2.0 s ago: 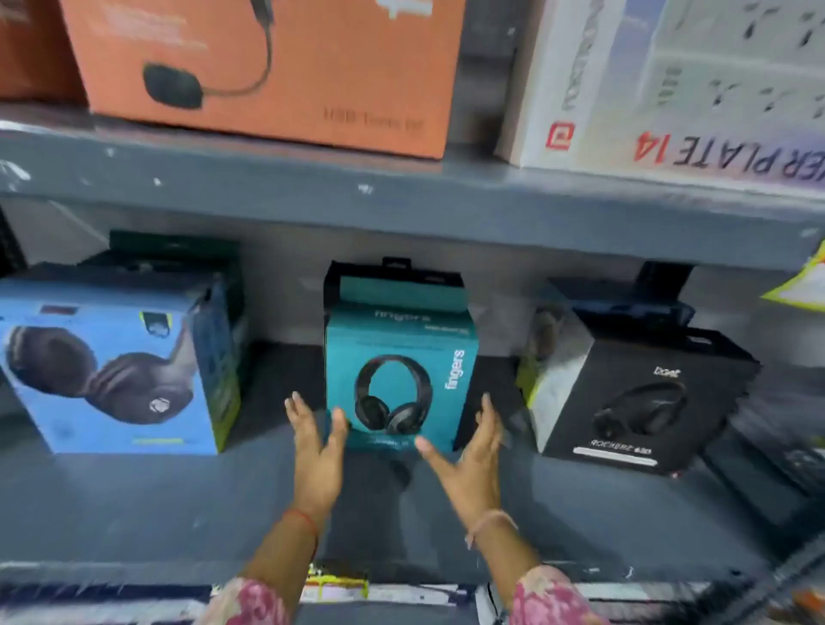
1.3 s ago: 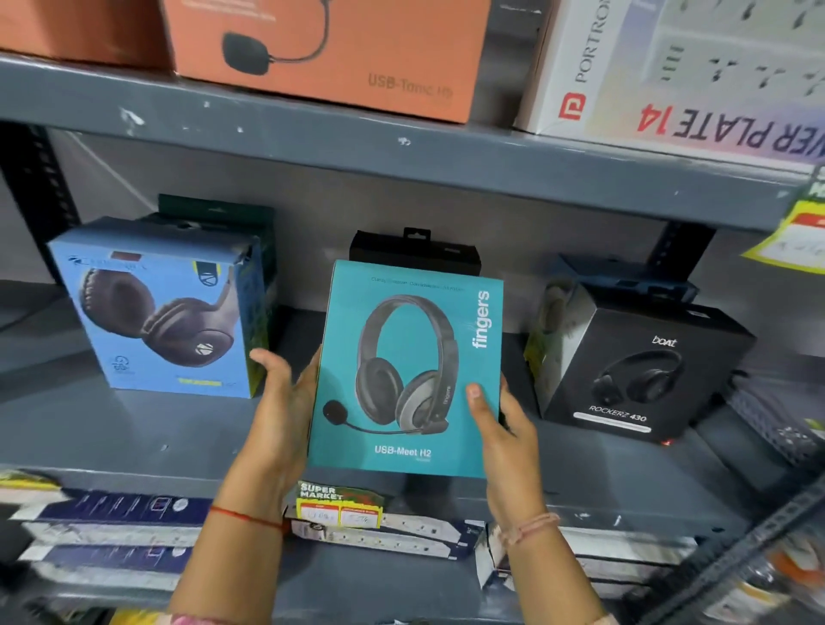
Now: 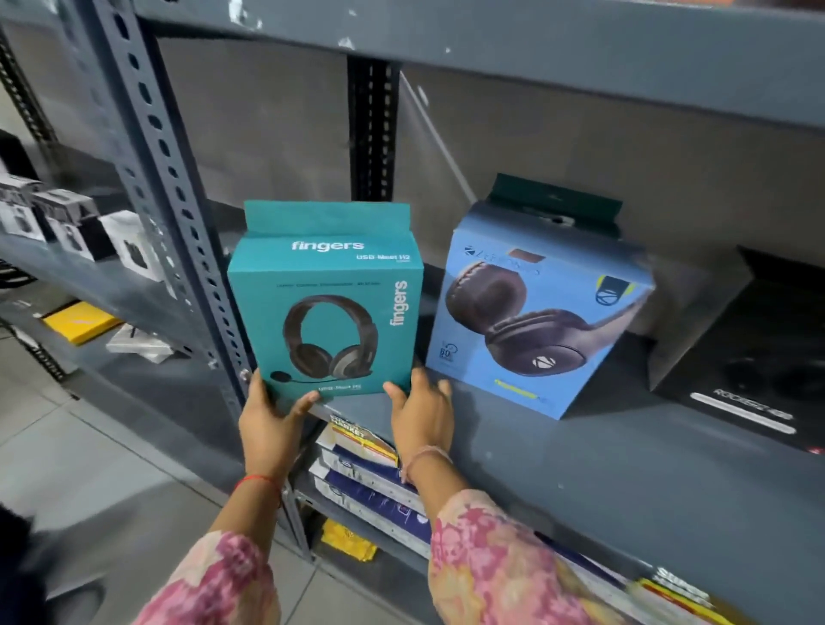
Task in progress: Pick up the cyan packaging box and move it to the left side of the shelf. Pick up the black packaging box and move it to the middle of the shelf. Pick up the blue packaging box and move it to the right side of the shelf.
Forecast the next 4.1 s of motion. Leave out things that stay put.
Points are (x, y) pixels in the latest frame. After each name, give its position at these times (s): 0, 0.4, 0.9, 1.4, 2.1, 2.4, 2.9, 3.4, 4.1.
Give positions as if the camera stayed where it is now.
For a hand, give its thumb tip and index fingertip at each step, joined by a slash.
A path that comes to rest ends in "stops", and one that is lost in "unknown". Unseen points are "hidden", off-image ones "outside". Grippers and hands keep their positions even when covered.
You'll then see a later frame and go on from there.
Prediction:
cyan Fingers headset box: (330, 322) (312, 315) stops
black boAt headphone box: (761, 367) (761, 367) (761, 367) outside outside outside stops
blue Zebronics headphone box: (535, 320) (535, 320) (535, 320) (535, 320) (535, 320) (535, 320) (516, 317) (568, 408) outside
left hand: (317, 391)/(278, 361) (573, 512)/(534, 459) outside outside (719, 455)/(724, 382) (630, 438)/(589, 402) (488, 359)/(428, 341) (520, 489)/(484, 433) outside
right hand: (393, 378)/(410, 373) (601, 546)/(643, 495) outside outside outside (822, 553)/outside (561, 383)/(566, 361) (677, 473)/(654, 479) outside

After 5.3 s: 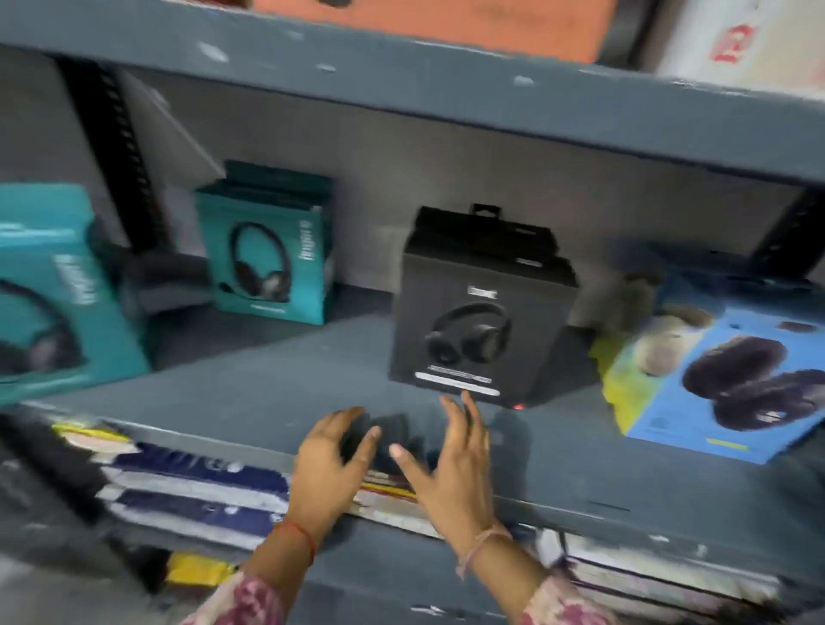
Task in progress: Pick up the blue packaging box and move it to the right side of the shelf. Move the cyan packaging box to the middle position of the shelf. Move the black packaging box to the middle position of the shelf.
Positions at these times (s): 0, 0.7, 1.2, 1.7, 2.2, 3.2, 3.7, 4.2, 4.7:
cyan Fingers headset box: (54, 309) (89, 313) (232, 303) (277, 295) (240, 324) (190, 321) stops
black boAt headphone box: (477, 325) (477, 325) (477, 325) (477, 325) (477, 325) (477, 325) (474, 323) (458, 372) (441, 367)
cyan Fingers headset box: (264, 255) (264, 255) (264, 255) (276, 186) (255, 201) (275, 238) stops
black boAt headphone box: (483, 232) (483, 232) (483, 232) (483, 232) (483, 232) (483, 232) (482, 233) (474, 263) (463, 265)
left hand: (375, 433)/(366, 418) outside (146, 319)/(147, 289) (213, 347)/(237, 309) (173, 384)/(193, 348) (417, 384)/(385, 325) (420, 379)/(417, 338) (392, 431)/(394, 391) (404, 447)/(375, 429)
right hand: (391, 447)/(439, 397) (121, 315)/(159, 280) (267, 344)/(290, 300) (273, 349)/(318, 301) (240, 387)/(280, 346) (505, 394)/(563, 369) (491, 387)/(505, 351) (484, 447)/(506, 404) (579, 478)/(665, 428)

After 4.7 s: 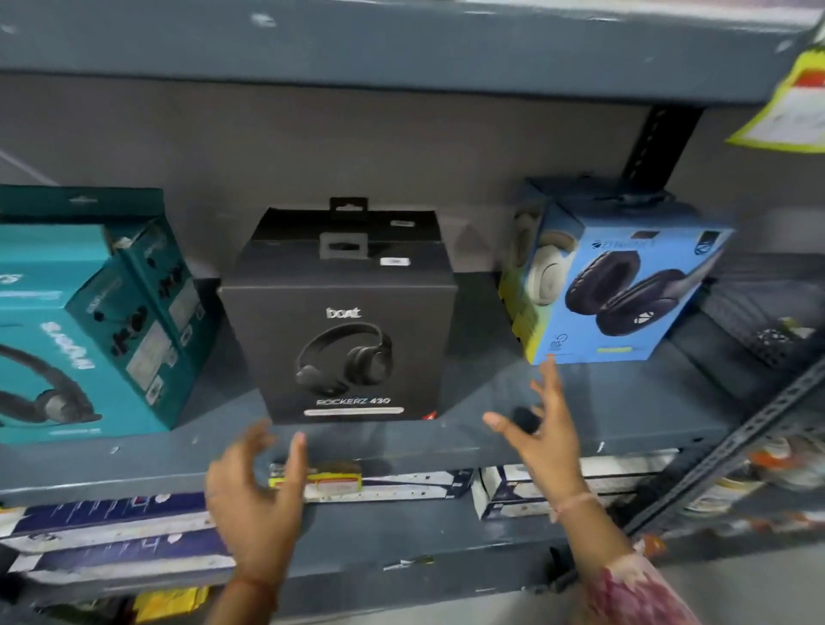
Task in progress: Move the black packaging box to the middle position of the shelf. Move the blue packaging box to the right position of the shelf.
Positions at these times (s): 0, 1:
blue Zebronics headphone box: (621, 286) (610, 303)
blue Zebronics headphone box: (567, 213) (585, 202)
left hand: (303, 435)/(277, 424) (577, 359)/(544, 313)
right hand: (483, 417)/(550, 352) (639, 336)/(626, 321)

